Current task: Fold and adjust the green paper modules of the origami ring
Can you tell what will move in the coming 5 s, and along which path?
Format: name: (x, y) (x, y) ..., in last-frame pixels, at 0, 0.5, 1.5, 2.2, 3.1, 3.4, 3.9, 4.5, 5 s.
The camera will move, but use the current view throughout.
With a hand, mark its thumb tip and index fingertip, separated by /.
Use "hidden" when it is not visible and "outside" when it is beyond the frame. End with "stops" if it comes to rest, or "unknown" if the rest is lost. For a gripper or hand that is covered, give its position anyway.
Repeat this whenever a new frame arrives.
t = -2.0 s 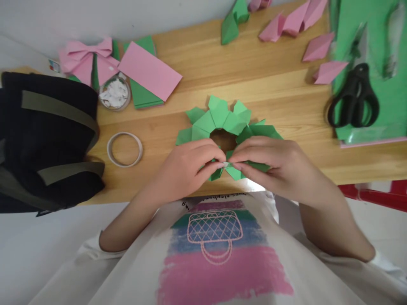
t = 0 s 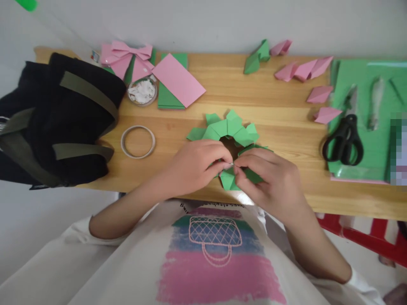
green origami ring: (228, 147) (215, 148) (197, 137) (200, 138) (216, 148) (236, 141) stops
small white tape backing strip: (230, 165) (211, 161) hidden hidden (199, 157) (197, 142) (133, 87) hidden hidden
left hand: (228, 160)/(227, 167) (209, 159)/(212, 162) (189, 153)/(195, 151) (192, 154)/(195, 151) (193, 152)/(200, 159) (194, 141)/(196, 144) (139, 82)/(134, 78) (136, 86)/(136, 88) (121, 81)/(132, 86)
right hand: (238, 167)/(235, 174) (216, 163)/(214, 169) (198, 153)/(193, 159) (200, 154)/(197, 159) (224, 158)/(217, 163) (248, 156)/(241, 157) (248, 155)/(236, 157) (246, 156)/(235, 157) (245, 156)/(233, 156)

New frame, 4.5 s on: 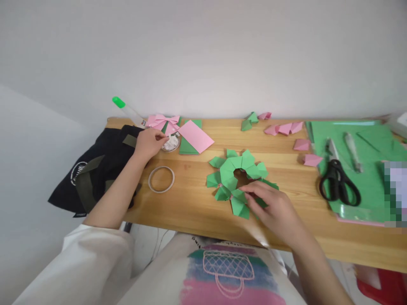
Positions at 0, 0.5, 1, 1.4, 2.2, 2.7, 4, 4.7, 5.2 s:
green origami ring: (240, 180) (239, 180) (238, 180) (245, 182) (249, 186) stops
left hand: (167, 140)/(166, 141) (159, 138)/(165, 141) (204, 171)/(208, 164) (240, 197)/(238, 201) (235, 197)/(241, 189) (238, 201)/(244, 192) (239, 205)/(242, 199) (238, 205)/(243, 198) (242, 205)/(248, 194)
right hand: (247, 194)/(238, 194) (246, 194)/(237, 194) (248, 196)/(240, 196) (252, 203)/(244, 194) (250, 211)/(242, 205) (252, 200)/(251, 210) (247, 200)/(246, 200) (250, 201)/(246, 201) (250, 202)/(245, 202)

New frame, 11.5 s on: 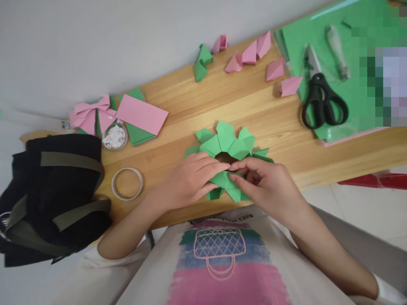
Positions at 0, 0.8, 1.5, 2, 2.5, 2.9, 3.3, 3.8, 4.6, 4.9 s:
left hand: (220, 182)/(230, 169) (221, 183)/(231, 172) (223, 184)/(229, 170) (222, 185)/(229, 172) (223, 184)/(232, 170) (223, 184)/(231, 173) (224, 185)/(234, 174) (225, 186)/(236, 175) (224, 182)/(232, 174) (226, 181)/(224, 167)
right hand: (232, 175)/(226, 173) (230, 178)/(225, 177) (234, 177)/(231, 180) (232, 177)/(230, 185) (233, 174)/(228, 175) (234, 176)/(235, 172) (240, 187)/(241, 175) (236, 180)/(237, 173) (233, 177)/(235, 171) (233, 176)/(235, 170)

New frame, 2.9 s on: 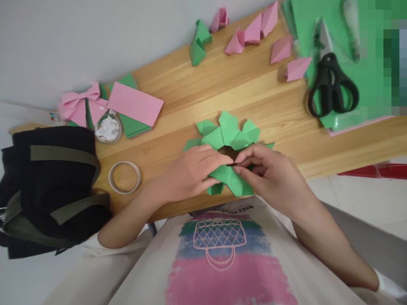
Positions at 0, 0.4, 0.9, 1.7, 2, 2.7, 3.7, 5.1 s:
green origami ring: (227, 153) (230, 155) (229, 155) (225, 151) (224, 150) (221, 151) stops
left hand: (223, 176)/(231, 165) (224, 178)/(234, 166) (225, 179)/(236, 168) (224, 175)/(231, 166) (225, 173)/(224, 159) (225, 179)/(217, 166) (200, 158)/(198, 165) (201, 158)/(198, 167)
right hand: (233, 168)/(235, 165) (240, 179)/(241, 167) (235, 172)/(237, 165) (232, 170)/(235, 163) (232, 168)/(235, 162) (230, 164)/(232, 160) (228, 164)/(227, 160) (228, 162)/(230, 157)

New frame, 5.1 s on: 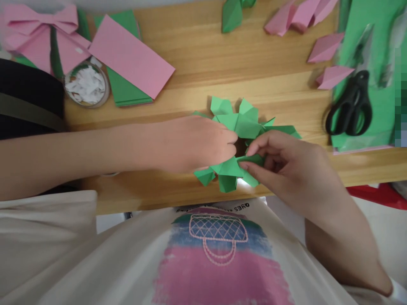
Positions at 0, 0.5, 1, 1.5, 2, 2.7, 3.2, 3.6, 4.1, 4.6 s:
green origami ring: (235, 146) (235, 148) (230, 151) (234, 154) (238, 152) (228, 155) (214, 157) (218, 164) stops
left hand: (210, 152)/(205, 161) (215, 154)/(209, 165) (220, 181)/(224, 168) (231, 184)/(226, 170) (225, 180)/(224, 172) (221, 184)/(218, 175) (209, 177)/(203, 179) (211, 181)/(207, 183) (212, 187)/(211, 182) (212, 185)/(212, 180)
right hand: (243, 163)/(248, 159) (239, 167)/(244, 165) (235, 170)/(241, 168) (240, 170)/(246, 173) (241, 184)/(239, 186) (237, 183)/(239, 192) (219, 181)/(232, 190) (222, 185)/(234, 193) (224, 186)/(236, 195) (225, 184)/(230, 194)

